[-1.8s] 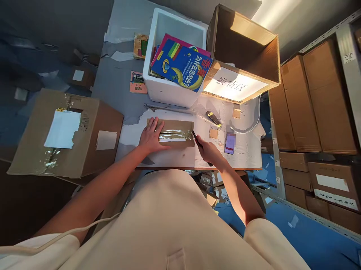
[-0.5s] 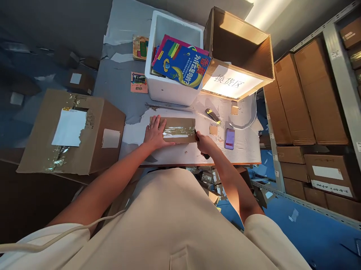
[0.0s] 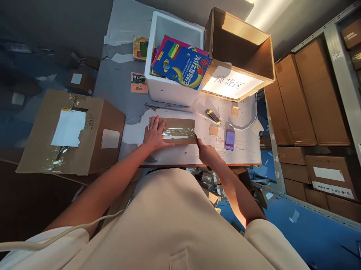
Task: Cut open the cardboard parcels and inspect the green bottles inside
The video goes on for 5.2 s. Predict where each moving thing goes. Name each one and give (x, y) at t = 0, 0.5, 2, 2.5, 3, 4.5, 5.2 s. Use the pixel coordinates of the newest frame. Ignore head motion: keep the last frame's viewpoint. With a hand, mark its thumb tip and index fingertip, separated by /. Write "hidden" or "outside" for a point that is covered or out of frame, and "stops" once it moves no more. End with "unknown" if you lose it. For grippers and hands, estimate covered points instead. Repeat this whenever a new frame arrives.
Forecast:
small cardboard parcel: (173, 130) (173, 130) (177, 138) (179, 136) (182, 137) stops
red and black utility knife: (200, 147) (199, 145) (210, 143) (206, 146) (207, 127) (223, 145) (209, 140)
left hand: (173, 144)/(164, 120) (173, 144)/(165, 120) (154, 145)/(157, 145) (161, 150)/(159, 149) (172, 149)/(168, 139) (177, 152)/(177, 139) (182, 150)/(177, 125)
right hand: (201, 151)/(199, 137) (201, 153)/(198, 139) (210, 143)/(209, 141) (201, 148)/(201, 144) (204, 132)/(204, 127) (226, 150)/(223, 137) (212, 145)/(207, 134)

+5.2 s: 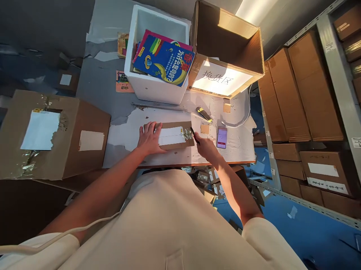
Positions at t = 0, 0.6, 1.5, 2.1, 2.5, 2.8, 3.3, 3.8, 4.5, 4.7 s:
small cardboard parcel: (169, 136) (169, 136) (162, 136) (159, 133) (160, 136) stops
red and black utility knife: (196, 140) (194, 155) (179, 141) (186, 151) (189, 130) (184, 144) (180, 147) (195, 146) (189, 155) (189, 155)
left hand: (168, 150)/(162, 124) (167, 151)/(161, 124) (148, 140)/(147, 135) (138, 120)/(138, 117) (141, 146)/(131, 134) (159, 152)/(153, 128) (161, 152)/(153, 128) (160, 151)/(152, 128) (144, 146)/(144, 144) (144, 146)/(145, 143)
right hand: (199, 144)/(195, 133) (201, 162)/(195, 151) (180, 141)/(183, 130) (186, 149)/(190, 143) (191, 132)/(196, 121) (191, 151)/(190, 138) (189, 154)/(186, 136) (200, 156)/(204, 142) (178, 136)/(178, 121) (174, 131)/(169, 124)

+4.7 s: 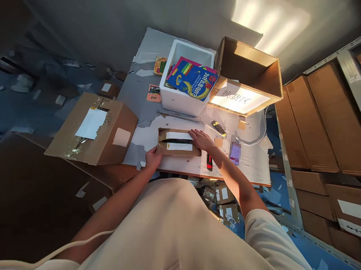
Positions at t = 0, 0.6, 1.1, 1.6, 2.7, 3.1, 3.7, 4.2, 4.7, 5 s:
left hand: (163, 148)/(163, 146) (169, 148)/(164, 141) (169, 146)/(166, 140) (168, 147)/(164, 141) (175, 145)/(174, 125) (183, 151)/(179, 140) (174, 158)/(175, 154) (171, 157)/(172, 151) stops
right hand: (192, 139)/(188, 132) (193, 121)/(194, 123) (169, 132)/(169, 131) (172, 120)/(174, 118) (193, 165)/(187, 155) (190, 164)/(187, 155) (192, 136)/(189, 137) (210, 133)/(207, 129) (171, 140)/(166, 139) (177, 143)/(171, 138)

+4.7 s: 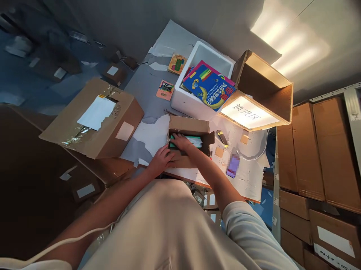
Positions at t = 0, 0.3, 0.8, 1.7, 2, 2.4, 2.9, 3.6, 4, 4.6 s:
small cardboard parcel: (188, 144) (188, 144) (188, 144) (185, 133) (182, 128) stops
green and white product box: (187, 141) (184, 140) (195, 141) (212, 135) (223, 173) (195, 172) (198, 168) (195, 171) (191, 171) (198, 173)
light green bottle: hidden hidden hidden hidden hidden hidden hidden (194, 170) (191, 172) (220, 156)
left hand: (173, 161)/(175, 155) (173, 162)/(175, 155) (174, 167)/(174, 155) (173, 152)/(173, 142) (165, 142)/(168, 127) (184, 179)/(186, 157) (190, 165)/(190, 153) (187, 175)/(196, 161) (189, 175)/(195, 160) (200, 180)/(198, 157)
right hand: (175, 143)/(170, 140) (181, 148)/(176, 141) (181, 146)/(174, 140) (208, 142)/(212, 128) (216, 174)/(221, 161) (188, 176)/(191, 161) (199, 170)/(191, 164) (200, 178)/(197, 174) (195, 175)/(190, 171) (261, 152)/(250, 134)

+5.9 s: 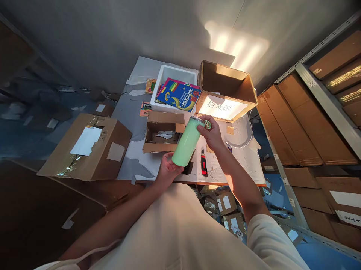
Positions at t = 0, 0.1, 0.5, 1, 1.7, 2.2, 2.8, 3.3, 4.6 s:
green and white product box: (188, 167) (188, 167) (188, 167) (188, 167) (184, 163) (182, 163) (183, 163) (180, 165) (179, 168)
light green bottle: (188, 142) (188, 142) (186, 144) (187, 149) (184, 166) (180, 168) (182, 165) hidden hidden
left hand: (183, 167)/(174, 155) (178, 163)/(176, 156) (174, 164)/(174, 152) (178, 172)/(173, 152) (181, 174)/(181, 160) (179, 173)/(181, 161) (177, 170)/(174, 154) (179, 175)/(177, 159) (170, 171)/(174, 164)
right hand: (199, 127)/(200, 120) (199, 131)/(199, 119) (197, 135)/(199, 122) (200, 138)/(206, 132) (185, 171)/(187, 165) (180, 171)/(181, 168) (191, 169)/(198, 160) (189, 157)/(184, 153) (179, 178)/(179, 167)

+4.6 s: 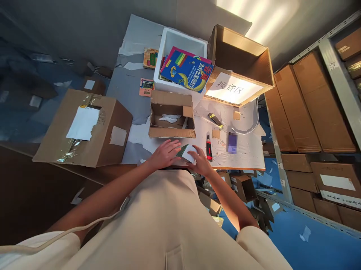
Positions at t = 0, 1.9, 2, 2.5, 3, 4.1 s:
small cardboard parcel: (171, 117) (170, 116) (170, 116) (171, 114) (168, 127) (259, 196)
left hand: (179, 157)/(183, 150) (169, 133)/(164, 117) (169, 133)/(164, 117) (163, 130)/(161, 119) (154, 142)/(148, 131) (227, 195)/(229, 180)

